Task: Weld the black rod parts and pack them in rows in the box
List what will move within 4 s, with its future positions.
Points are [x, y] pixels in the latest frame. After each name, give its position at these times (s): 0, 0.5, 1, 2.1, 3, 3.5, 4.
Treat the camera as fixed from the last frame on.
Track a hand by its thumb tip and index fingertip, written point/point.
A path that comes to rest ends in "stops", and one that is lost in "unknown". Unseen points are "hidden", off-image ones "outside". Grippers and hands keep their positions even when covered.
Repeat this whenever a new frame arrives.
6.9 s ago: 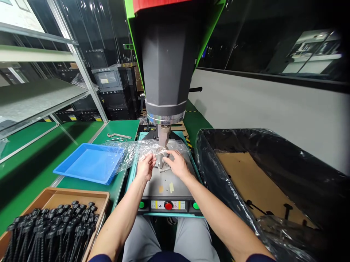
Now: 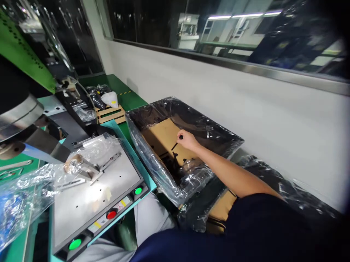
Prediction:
clear plastic film: [52, 178] [52, 178] [52, 178] [52, 178] [52, 178] [41, 192] [36, 191]
black ribbed rod: [177, 142] [159, 175] [120, 248] outside [100, 256] [95, 193] [81, 175]
small black cap: hidden hidden [108, 244] outside [78, 242] hidden hidden
right hand: [178, 140]/[176, 137] [161, 256]/[155, 229] outside outside [79, 243]/[77, 237] [82, 189]/[84, 174] [77, 170]/[75, 164]

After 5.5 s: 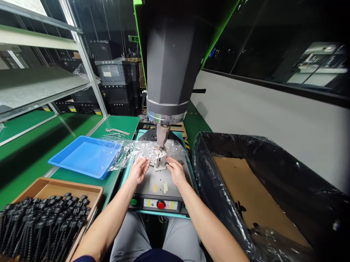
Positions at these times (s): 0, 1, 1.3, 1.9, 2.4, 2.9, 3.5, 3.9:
black ribbed rod: [161, 158] [161, 158] [161, 158] [161, 158] [161, 158] [161, 155] [163, 181] [150, 191]
left hand: [145, 158]/[143, 159] [132, 199]/[127, 188] [132, 201]/[126, 189] [143, 175]/[141, 171] [144, 158]/[145, 158] [145, 156]/[145, 157] [148, 178]/[147, 177] [150, 202]/[152, 201]
right hand: [170, 163]/[168, 158] [190, 207]/[198, 197] [191, 209]/[198, 197] [184, 186]/[183, 184] [165, 159]/[167, 151] [161, 149]/[161, 147] [163, 183]/[162, 175] [153, 193]/[154, 182]

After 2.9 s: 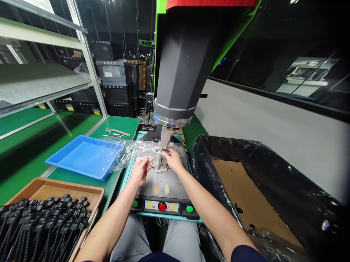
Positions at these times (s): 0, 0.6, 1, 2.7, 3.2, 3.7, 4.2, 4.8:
black ribbed rod: [164, 156] [167, 182] [154, 193] hidden hidden hidden hidden hidden
black ribbed rod: hidden hidden hidden hidden hidden hidden [196, 218] [160, 215]
small black cap: hidden hidden hidden hidden hidden [114, 229] [150, 201] [156, 208]
left hand: [148, 157]/[148, 158] [151, 180]/[150, 179] [155, 204]/[156, 203] unknown
right hand: [164, 151]/[163, 148] [168, 185]/[166, 177] [158, 194]/[158, 183] unknown

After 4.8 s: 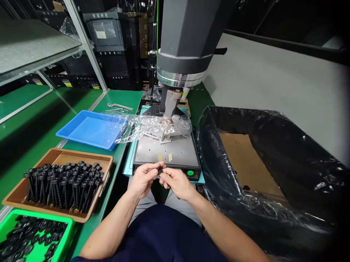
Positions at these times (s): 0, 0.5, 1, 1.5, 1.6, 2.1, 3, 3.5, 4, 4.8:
clear plastic film: [143, 127] [143, 127] [143, 127] [145, 124] [145, 124] [142, 122] [145, 126] [133, 125] [120, 124] [130, 132]
black ribbed rod: [163, 175] [172, 185] [170, 167] [170, 131] [170, 128] [165, 129] [168, 128] stops
small black cap: [160, 170] [162, 168] [166, 157] hidden hidden hidden hidden hidden hidden hidden
left hand: [157, 171]/[159, 165] [161, 172]/[163, 165] [167, 160]/[167, 152] [155, 129]/[154, 130] [155, 127]/[154, 129] [152, 123]/[152, 124] [141, 127]/[138, 129] unknown
right hand: [160, 174]/[162, 183] [163, 169]/[164, 180] [169, 155]/[165, 155] [171, 130]/[171, 125] [171, 126]/[171, 122] [167, 123]/[167, 117] [180, 129]/[178, 121] [194, 127]/[181, 129] [160, 138]/[162, 137] [171, 138]/[173, 138]

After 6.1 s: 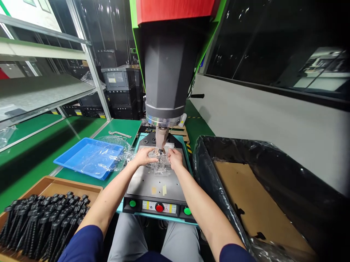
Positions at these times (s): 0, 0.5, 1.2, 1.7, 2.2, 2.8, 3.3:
left hand: [158, 161]/[156, 148] [157, 161]/[153, 144] [132, 201]/[127, 191] [131, 201]/[126, 191] [130, 183]/[126, 178] [145, 175]/[146, 174] [146, 171]/[148, 170]
right hand: [168, 145]/[170, 152] [169, 145]/[170, 151] [188, 211]/[195, 198] [188, 211]/[197, 197] [191, 193]/[195, 186] [171, 167]/[170, 165] [162, 155]/[163, 149]

